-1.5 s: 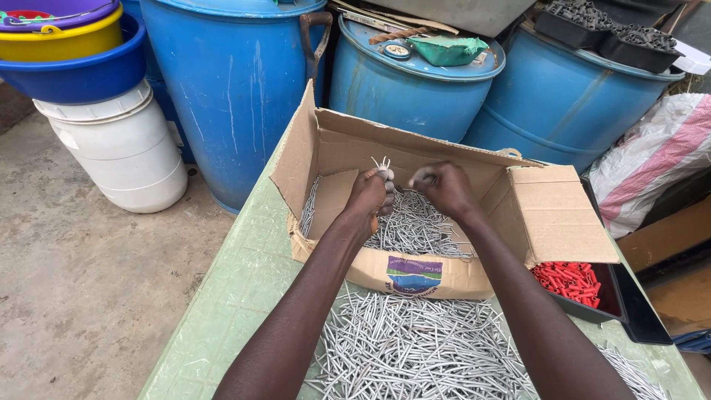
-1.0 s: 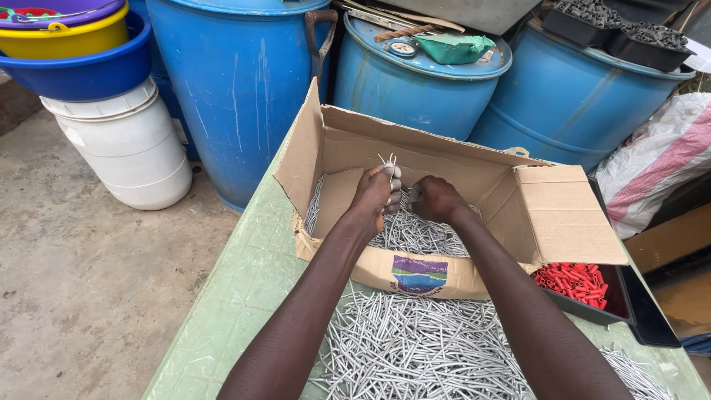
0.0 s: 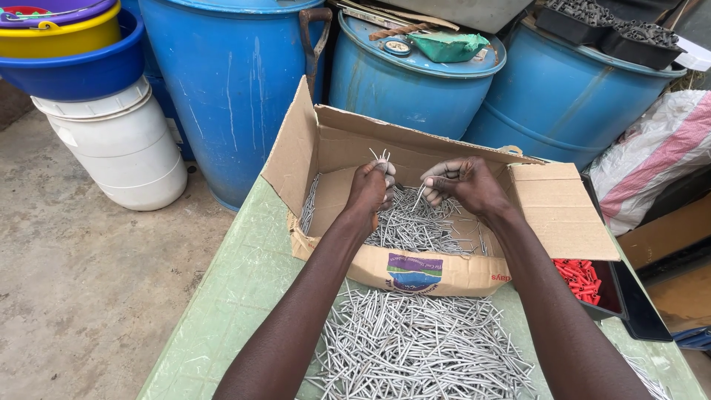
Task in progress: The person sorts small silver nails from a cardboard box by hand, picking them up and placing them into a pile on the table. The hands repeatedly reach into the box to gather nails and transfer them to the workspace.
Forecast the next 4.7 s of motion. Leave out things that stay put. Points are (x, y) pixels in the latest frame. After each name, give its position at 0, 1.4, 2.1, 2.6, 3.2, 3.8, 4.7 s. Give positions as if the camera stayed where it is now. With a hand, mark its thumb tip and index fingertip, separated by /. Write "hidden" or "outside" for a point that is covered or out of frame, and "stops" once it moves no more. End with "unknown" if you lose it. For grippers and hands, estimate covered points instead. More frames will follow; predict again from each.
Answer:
bunch of silver nails: (381, 161) (395, 171) (395, 171) (386, 175) (374, 171) stops
left hand: (385, 165)/(395, 170) (394, 168)/(406, 177) (395, 170)/(406, 178) (386, 170)/(398, 175) (365, 163)/(383, 173) (372, 158)/(388, 173) (374, 160)/(391, 172)
right hand: (424, 185)/(419, 178) (480, 218)/(470, 217) (473, 230)/(465, 230) (418, 201)/(411, 200) (438, 186)/(444, 177) (427, 200)/(434, 192) (440, 190)/(433, 185)

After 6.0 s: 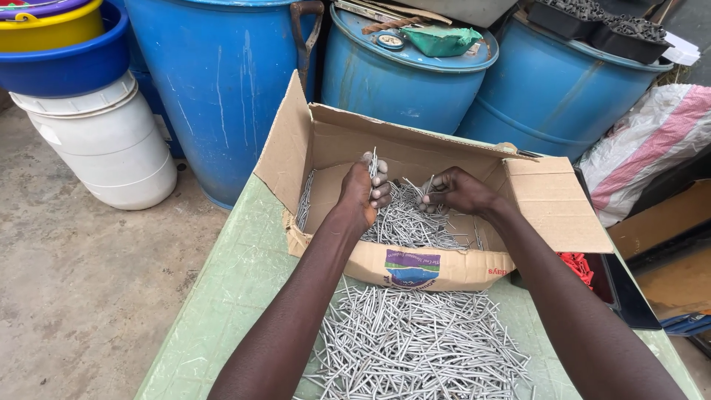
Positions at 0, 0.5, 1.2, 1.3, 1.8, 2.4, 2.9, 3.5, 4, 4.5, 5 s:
bunch of silver nails: (373, 164) (373, 157) (374, 154) (367, 153) (361, 158) (380, 153) (375, 158) (371, 162) (654, 293) hidden hidden
few silver nails: (423, 191) (418, 171) (404, 169) (400, 172) (410, 168) (400, 159) (395, 172) hidden hidden hidden hidden
left hand: (368, 155)/(385, 167) (382, 150)/(389, 166) (394, 156)/(400, 155) (385, 154)/(389, 153) (371, 151)/(379, 166) (398, 152)/(404, 159) (397, 159)/(399, 162) (374, 152)/(383, 163) (674, 316)/(642, 335) outside outside
right hand: (422, 204)/(417, 201) (417, 185)/(407, 184) (406, 181)/(402, 188) (401, 187)/(400, 196) (410, 179)/(402, 190) (403, 170)/(404, 181) (402, 177)/(406, 191) (489, 300)/(492, 289) outside outside outside

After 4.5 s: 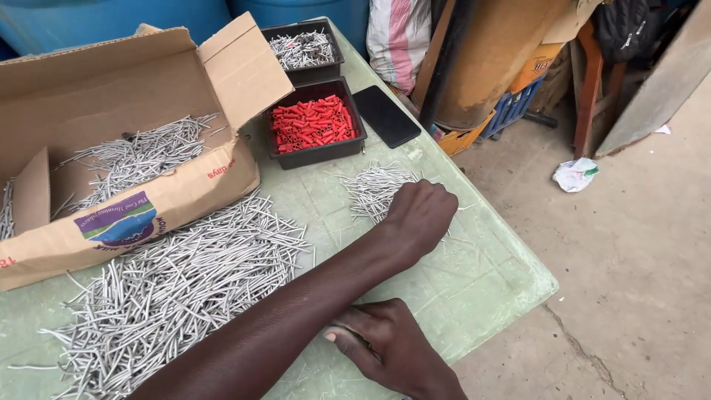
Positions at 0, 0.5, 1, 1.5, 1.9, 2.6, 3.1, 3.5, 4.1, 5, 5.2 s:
small dark scrap: (129, 137) (129, 137) (129, 137) (129, 137) (108, 137) hidden hidden hidden hidden hidden hidden
left hand: (426, 217)/(438, 220) (422, 214)/(421, 210) (346, 206)/(359, 196) (20, 191)/(12, 164) (44, 208)/(46, 228) (61, 205)/(61, 236) (69, 206)/(84, 231) (95, 228)/(95, 222) (83, 248)/(99, 250) (74, 247)/(77, 238) (20, 170)/(36, 161)
right hand: (328, 335)/(329, 330) (326, 334)/(335, 335) (316, 337)/(315, 338) (142, 197)/(131, 169) (94, 137)/(91, 124) (123, 108)/(130, 112) (302, 24)/(309, 23) outside (150, 227)/(78, 209) (172, 132)/(191, 120) (162, 142)/(170, 129)

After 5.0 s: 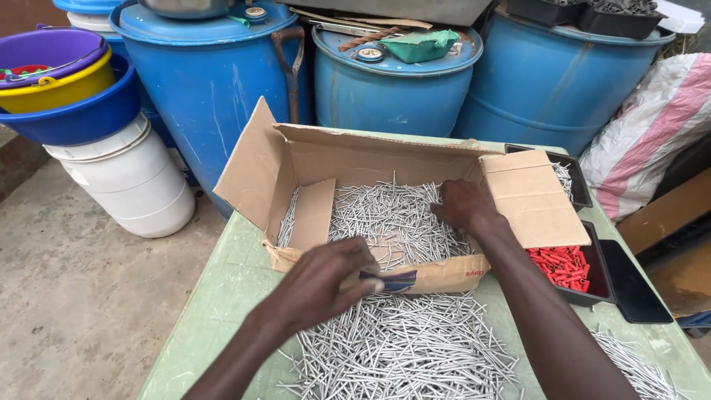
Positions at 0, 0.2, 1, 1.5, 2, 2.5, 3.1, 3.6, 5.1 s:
small bunch of silver nails: hidden hidden hidden (389, 196) (380, 189) (364, 194) (345, 192) (349, 189) (352, 187)
left hand: (374, 284)/(374, 275) (373, 211)/(381, 207) (374, 215)/(382, 207) (387, 200)/(405, 194) (368, 192)/(384, 189) (364, 188)/(377, 185) (339, 175)/(353, 181) (346, 172)/(358, 180) (348, 170)/(357, 179)
right hand: (430, 205)/(444, 199) (429, 214)/(431, 202) (404, 234)/(404, 221) (398, 203)/(394, 201) (413, 223)/(414, 208) (405, 185)/(400, 191) (413, 216)/(415, 204) (422, 212)/(423, 210) (381, 178)/(381, 188)

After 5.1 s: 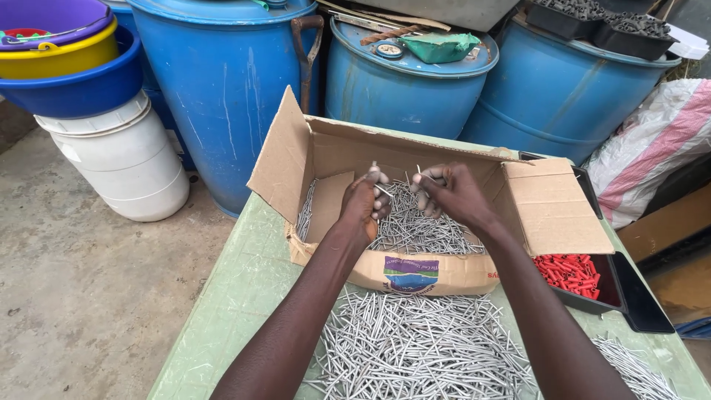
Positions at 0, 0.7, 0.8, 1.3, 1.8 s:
small bunch of silver nails: (380, 188) (373, 191) (373, 191) (373, 190) (356, 188)
left hand: (377, 170)/(386, 181) (356, 169)/(369, 181) (354, 170)/(368, 181) (357, 168)/(372, 179) (336, 172)/(354, 176)
right hand: (415, 181)/(413, 191) (390, 232)/(390, 218) (390, 231)/(391, 222) (389, 236)/(393, 227) (395, 200)/(388, 201)

